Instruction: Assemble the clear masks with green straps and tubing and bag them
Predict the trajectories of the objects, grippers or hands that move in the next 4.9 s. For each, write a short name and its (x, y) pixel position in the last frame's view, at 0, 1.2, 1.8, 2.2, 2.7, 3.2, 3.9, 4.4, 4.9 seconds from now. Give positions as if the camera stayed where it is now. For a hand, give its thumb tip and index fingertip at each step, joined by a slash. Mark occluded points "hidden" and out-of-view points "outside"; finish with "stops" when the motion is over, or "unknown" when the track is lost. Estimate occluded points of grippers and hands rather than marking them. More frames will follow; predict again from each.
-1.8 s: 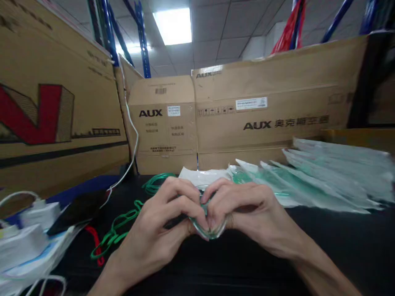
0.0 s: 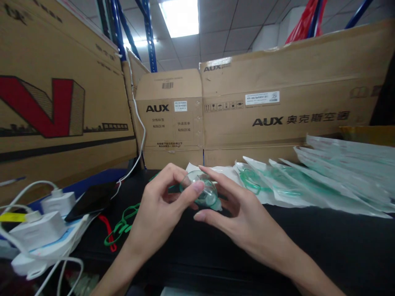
clear oxygen mask: (204, 191) (232, 210) (252, 218) (251, 213) (249, 206) (251, 239) (247, 244) (244, 196) (245, 172)
green elastic strap: (127, 217) (198, 144) (220, 222) (217, 217) (232, 222) (224, 219) (223, 214) (230, 234) (247, 227)
left hand: (203, 183)/(195, 194) (196, 149)/(189, 151) (220, 192)/(212, 198) (209, 196)/(203, 198) (216, 208)/(227, 209) (213, 214)/(225, 214) (214, 187)/(217, 186) (225, 182)/(217, 183) (222, 175)/(223, 174)
right hand: (196, 212)/(197, 168) (236, 219)/(226, 203) (257, 226)/(246, 215) unknown

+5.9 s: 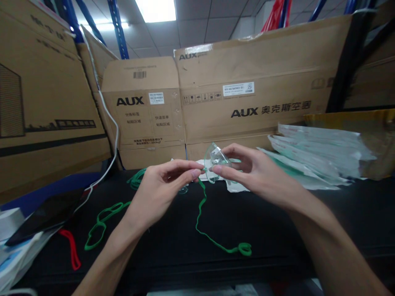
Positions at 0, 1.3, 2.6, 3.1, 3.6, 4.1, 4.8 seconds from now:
clear oxygen mask: (217, 161) (213, 168) (211, 171) (245, 138) (236, 147) (236, 145) (215, 210)
green elastic strap: (199, 226) (203, 229) (197, 230) (217, 202) (220, 204) (209, 191) (197, 217)
left hand: (201, 172)/(202, 168) (209, 185)/(209, 168) (204, 181)/(205, 162) (217, 200)/(212, 177) outside (220, 245)/(220, 254) (193, 235)/(195, 231)
right hand: (214, 170)/(215, 164) (212, 171)/(208, 176) (202, 194)/(196, 149) (225, 147)/(245, 115) (219, 155)/(233, 131) (219, 158)/(230, 132) (207, 226)/(200, 221)

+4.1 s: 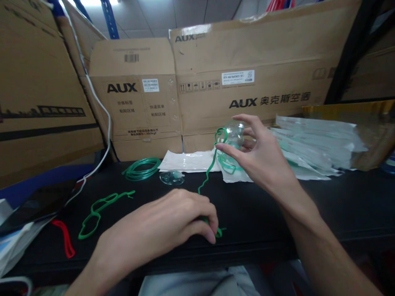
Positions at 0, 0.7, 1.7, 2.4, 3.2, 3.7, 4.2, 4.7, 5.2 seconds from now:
clear oxygen mask: (233, 134) (210, 199) (211, 203) (204, 182) (206, 150) (202, 158) (200, 167) (203, 184) (203, 186)
green elastic strap: (205, 181) (192, 207) (195, 211) (186, 194) (180, 180) (178, 184) (179, 185) (183, 196) (186, 192)
left hand: (215, 232)/(215, 240) (189, 224)/(190, 219) (203, 200)/(203, 192) (190, 177)/(192, 175) (184, 158)/(182, 158) (182, 158)/(181, 159) (186, 163)/(186, 157) (192, 169)/(198, 162) (201, 174)/(202, 161)
right hand: (216, 147)/(228, 120) (202, 215)/(195, 210) (199, 193)/(194, 200) (203, 190)/(196, 174) (208, 168)/(209, 140) (206, 179)/(204, 149) (206, 186)/(200, 157) (199, 163)/(195, 167) (200, 168)/(198, 171)

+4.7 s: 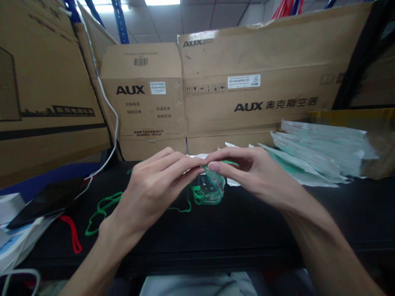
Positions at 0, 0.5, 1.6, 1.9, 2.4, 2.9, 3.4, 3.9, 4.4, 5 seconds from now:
clear oxygen mask: (210, 186) (209, 188) (184, 175) (191, 170) (203, 160) (223, 143) (221, 142) (234, 136) (261, 131) (258, 133)
green elastic strap: (190, 197) (193, 193) (178, 185) (182, 189) (187, 177) (206, 162) (206, 163) (215, 152) (267, 146) (262, 151)
coiled green tubing: (131, 171) (131, 171) (131, 171) (131, 171) (131, 171) (131, 171) (155, 166) (144, 148) (193, 129) (227, 213)
left hand: (199, 171)/(205, 164) (207, 176)/(208, 163) (185, 167)/(183, 161) (187, 166)/(185, 160) (197, 149)/(189, 154) (154, 149)/(151, 153) (159, 172)/(158, 172) (141, 140)/(138, 144) (170, 123)/(168, 128) (201, 228)/(207, 211)
right hand: (207, 165)/(202, 169) (207, 170)/(205, 173) (228, 147)/(224, 151) (216, 152)/(213, 154) (198, 165)/(197, 159) (219, 143)/(217, 133) (216, 148)/(212, 133) (231, 132)/(227, 126) (273, 113)/(265, 117) (263, 110)/(248, 119)

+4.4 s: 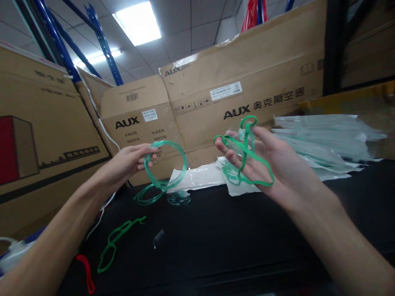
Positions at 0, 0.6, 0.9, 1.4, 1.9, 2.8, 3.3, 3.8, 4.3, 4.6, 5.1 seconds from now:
clear oxygen mask: (238, 145) (232, 149) (234, 219) (242, 228) (246, 233) (245, 230) (237, 229) (233, 229) (233, 222) (233, 226) (231, 222)
green elastic strap: (247, 158) (240, 166) (263, 256) (264, 268) (264, 273) (263, 275) (253, 272) (251, 267) (246, 268) (242, 267) (243, 257)
coiled green tubing: (165, 165) (220, 233) (217, 233) (217, 234) (214, 231) (205, 232) (198, 232) (191, 230) (192, 229) stops
left hand: (160, 150)/(160, 154) (202, 251)/(208, 230) (215, 263)/(216, 255) (212, 253)/(218, 247) (215, 260)/(225, 246) (212, 234)/(214, 229) (210, 237)/(214, 230) (207, 230)/(213, 227) (209, 223)/(213, 220) (208, 227)/(215, 225) (206, 223)/(214, 229)
right hand: (245, 126)/(237, 132) (231, 129)/(221, 138) (222, 219)/(219, 229) (232, 228)/(230, 240) (236, 240)/(232, 240) (233, 252)/(228, 226) (225, 236)/(217, 222) (219, 230)/(226, 237) (218, 229)/(217, 224) (221, 237)/(221, 232) (223, 236)/(217, 223)

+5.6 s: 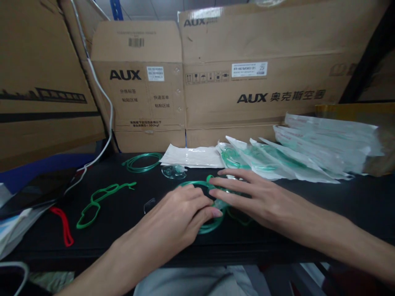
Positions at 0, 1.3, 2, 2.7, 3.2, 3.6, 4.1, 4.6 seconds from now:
clear oxygen mask: (230, 187) (224, 178) (242, 174) hidden hidden hidden (207, 186) (232, 186)
green elastic strap: (238, 215) (211, 179) (217, 184) hidden hidden hidden (192, 209) (217, 210)
coiled green tubing: (202, 207) (211, 206) (244, 209) hidden hidden hidden (230, 226) (253, 224)
white packaging bag: (192, 156) (192, 156) (200, 156) (197, 150) (192, 142) (197, 140) (197, 158) (207, 164)
left hand: (215, 208)/(215, 213) (246, 238)/(236, 218) (206, 160)/(202, 162) (192, 145)/(193, 148) (182, 137)/(184, 138) (185, 139)/(186, 141) (183, 154)/(186, 154) (208, 172)/(203, 167)
right hand: (236, 202)/(211, 197) (236, 187)/(226, 201) (245, 178)/(250, 191) unknown

